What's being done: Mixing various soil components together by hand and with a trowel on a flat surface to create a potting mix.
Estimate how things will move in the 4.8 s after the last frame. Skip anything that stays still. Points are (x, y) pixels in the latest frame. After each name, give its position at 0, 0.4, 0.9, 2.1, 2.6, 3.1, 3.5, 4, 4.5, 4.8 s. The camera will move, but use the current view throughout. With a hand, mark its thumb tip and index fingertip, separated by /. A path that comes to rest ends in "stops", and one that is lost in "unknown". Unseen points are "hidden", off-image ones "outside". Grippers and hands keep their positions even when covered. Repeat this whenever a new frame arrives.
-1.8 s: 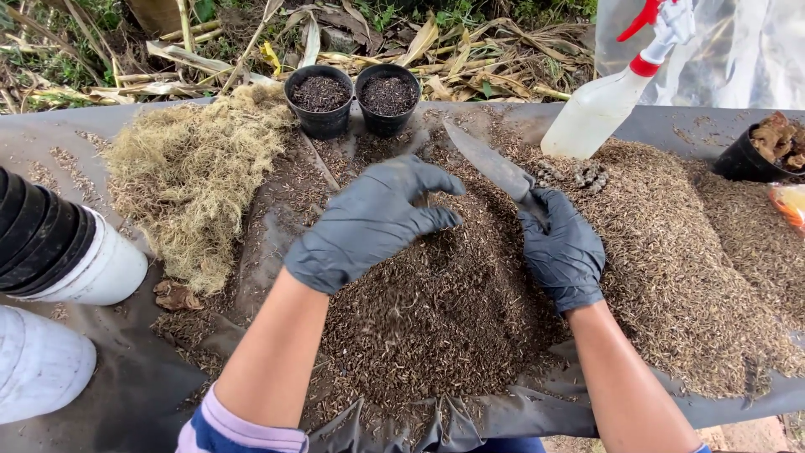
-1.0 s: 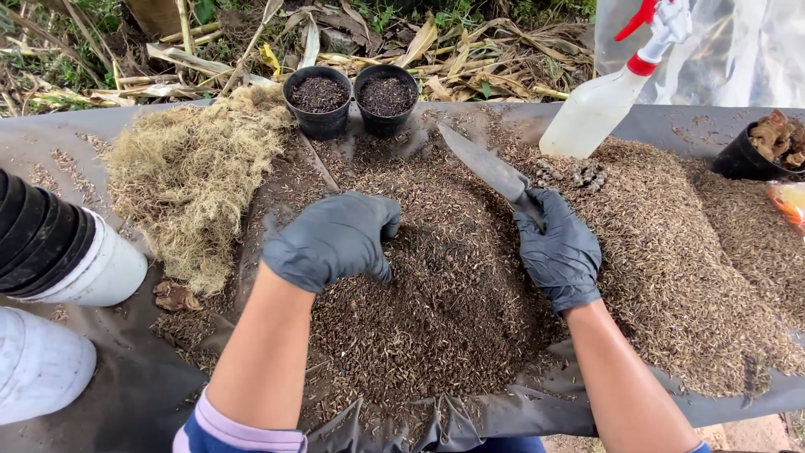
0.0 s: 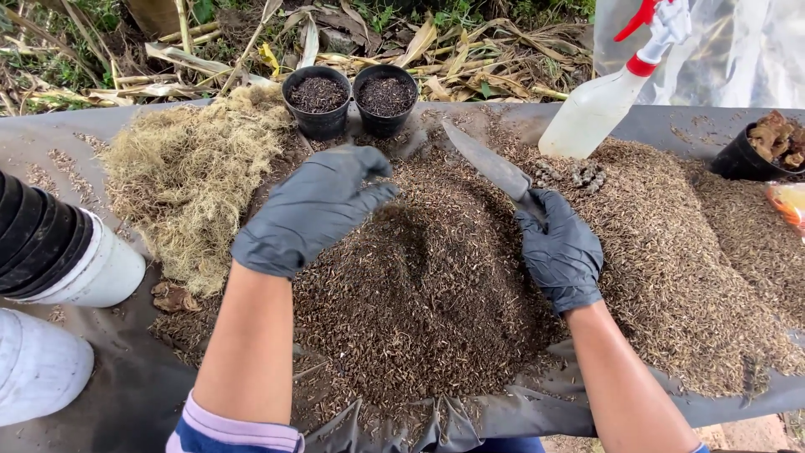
metal garden trowel with green handle: (509, 179) (509, 193) (523, 174) (456, 160) (431, 163) (473, 171) (513, 254) (518, 230) (553, 364) (512, 399)
pile of dark soil and husk mix: (425, 292) (424, 289) (420, 290) (417, 297) (417, 289) (414, 297) (419, 303) (416, 303) (410, 289) (406, 280)
left hand: (395, 190)/(394, 183) (391, 182)/(377, 192) (330, 149)/(334, 153) (321, 159)/(342, 179) (308, 163)/(324, 166) (351, 188)/(368, 178) (383, 214)/(387, 174) (353, 189)/(387, 182) (355, 194)/(389, 184) (294, 174)/(354, 171)
right hand: (520, 217)/(529, 195) (530, 224)/(538, 210) (528, 211)/(547, 197) (490, 187)/(490, 170) (450, 175)/(445, 163) (502, 191)/(507, 173) (535, 275)/(549, 272) (548, 248)/(562, 238) (566, 348)/(562, 331) (565, 402)/(548, 374)

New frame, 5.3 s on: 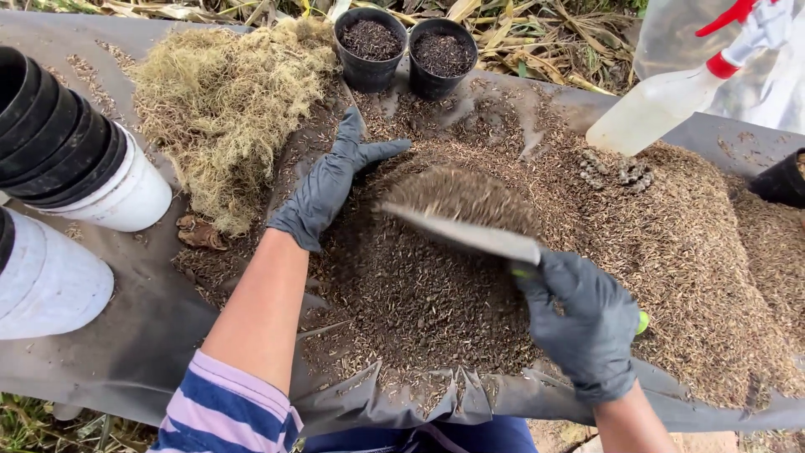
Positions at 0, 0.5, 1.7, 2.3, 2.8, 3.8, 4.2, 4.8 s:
metal garden trowel with green handle: (506, 244) (424, 324) (626, 297) (582, 254) (583, 147) (538, 154) (507, 221) (554, 245)
left hand: (346, 112)/(411, 141) (269, 89)/(308, 84) (388, 155)/(397, 141) (391, 156)/(397, 139) (411, 141)/(395, 141) (384, 123)/(408, 134) (361, 136)/(386, 129) (378, 130)/(402, 139)
right hand: (523, 274)/(534, 255) (465, 333)/(471, 313) (638, 348)/(649, 336) (554, 308)/(558, 264) (596, 199)/(605, 170) (557, 203)/(567, 175) (558, 255)/(541, 228) (586, 275)/(589, 259)

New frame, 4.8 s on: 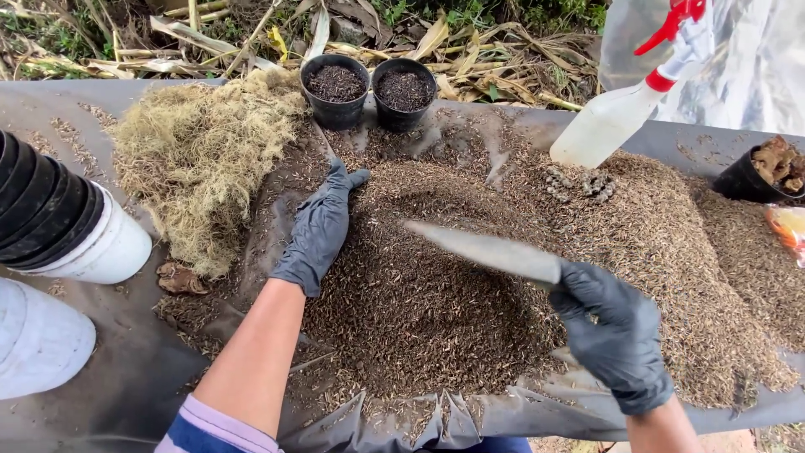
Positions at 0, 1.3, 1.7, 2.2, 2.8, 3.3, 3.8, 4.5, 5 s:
metal garden trowel with green handle: (522, 260) (503, 338) (564, 247) (529, 190) (538, 194) (486, 165) (449, 171) (511, 171) (524, 168)
left hand: (341, 167)/(370, 172) (340, 166)/(372, 172) (340, 166)/(372, 171) (449, 250)/(438, 187) (391, 190)/(382, 167) (352, 183)/(339, 160) (346, 171)/(352, 157) (453, 226)/(442, 185) (415, 203)/(418, 187)
right hand: (555, 287)/(556, 271) (527, 373)/(532, 339) (581, 279)/(581, 268) (540, 219)/(552, 204) (546, 226)/(554, 206) (507, 180)/(504, 171) (480, 197)/(471, 174) (531, 195)/(543, 181) (538, 190)/(548, 182)

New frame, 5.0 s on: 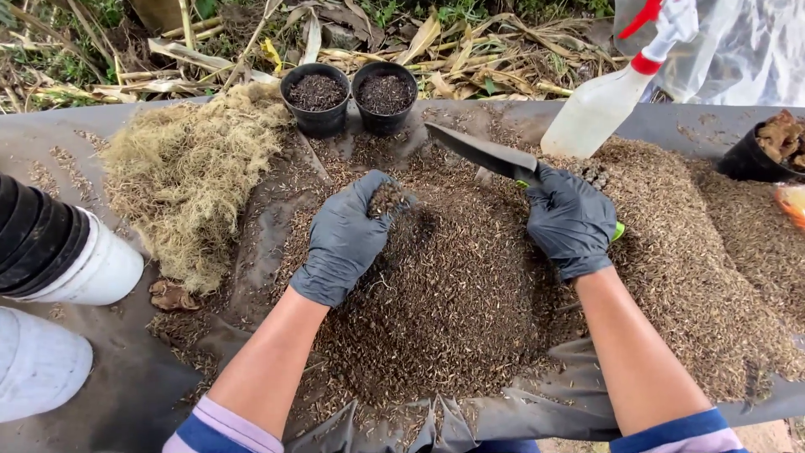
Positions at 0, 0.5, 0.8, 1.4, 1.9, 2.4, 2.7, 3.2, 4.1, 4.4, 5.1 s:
metal garden trowel with green handle: (509, 162) (511, 160) (512, 159) (511, 160) (511, 163) (474, 199) (472, 205) (449, 288) (543, 219) (501, 161) (466, 183)
pile of dark soil and husk mix: (430, 292) (426, 289) (423, 289) (424, 291) (431, 291) (426, 294) (425, 295) (426, 307) (418, 285) (420, 287) (414, 297)
left hand: (396, 206)/(399, 190) (362, 174)/(365, 165) (394, 199)/(397, 168) (422, 229)/(418, 191) (383, 218)/(390, 178) (356, 192)/(379, 165) (335, 176)/(375, 165) (307, 164)/(362, 164) (313, 167)/(325, 158) (330, 174)/(332, 156) (338, 187)/(341, 172)
right hand: (525, 184)/(536, 174) (529, 184)/(536, 168) (529, 184)/(536, 169) (526, 186)/(537, 168) (527, 185)/(534, 171) (506, 209)/(503, 195) (506, 220)/(500, 211) (525, 293)/(533, 284) (570, 249)/(568, 236) (519, 179)/(526, 167) (494, 208)/(483, 192)

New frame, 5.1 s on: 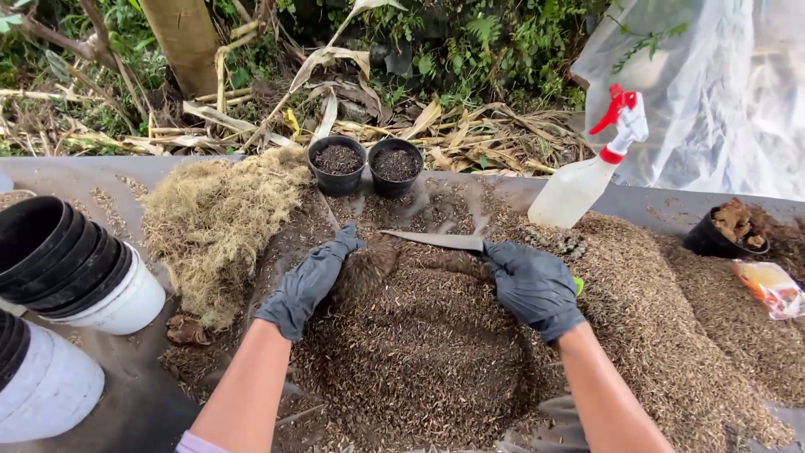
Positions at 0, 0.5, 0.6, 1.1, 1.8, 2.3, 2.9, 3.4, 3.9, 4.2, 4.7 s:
metal garden trowel with green handle: (465, 243) (444, 222) (434, 226) (466, 233) (512, 246) (509, 251) (514, 401) (459, 356) (528, 265) (528, 282) (494, 215)
pile of dark soil and husk mix: (415, 346) (417, 336) (415, 334) (414, 344) (437, 343) (428, 341) (427, 339) (423, 332) (425, 340) (425, 344) (420, 339)
left hand: (354, 239)/(355, 227) (358, 235)/(359, 212) (365, 236)/(366, 211) (394, 254)/(398, 222) (427, 277)/(440, 250) (365, 262)/(398, 240) (349, 236)/(383, 233) (281, 219)/(367, 230) (380, 271)/(377, 243) (356, 273)/(371, 245) (357, 226)/(360, 219)
right hand: (490, 267)/(480, 252) (461, 236)/(459, 226) (453, 239)/(450, 227) (494, 253)/(495, 238) (530, 269)/(532, 256) (531, 274)/(530, 259) (541, 395)/(539, 374) (511, 370)/(493, 354) (546, 288)/(555, 289) (547, 321)/(551, 328) (513, 235)/(525, 243)

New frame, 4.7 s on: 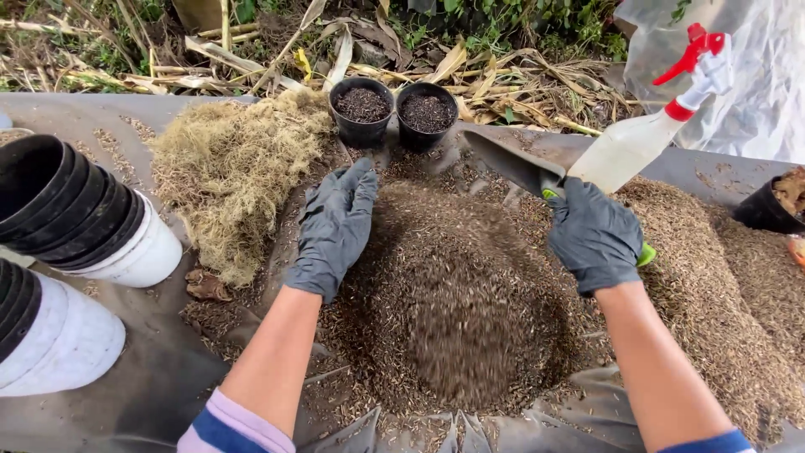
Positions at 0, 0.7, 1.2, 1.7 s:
pile of dark soil and husk mix: (450, 302) (459, 308) (460, 312) (475, 327)
left hand: (390, 179)/(390, 171) (429, 207)/(434, 169) (519, 259)/(523, 242) (500, 230)/(506, 201)
right hand: (557, 197)/(568, 206) (545, 216)/(556, 199) (562, 208)/(571, 200) (559, 211)/(563, 196)

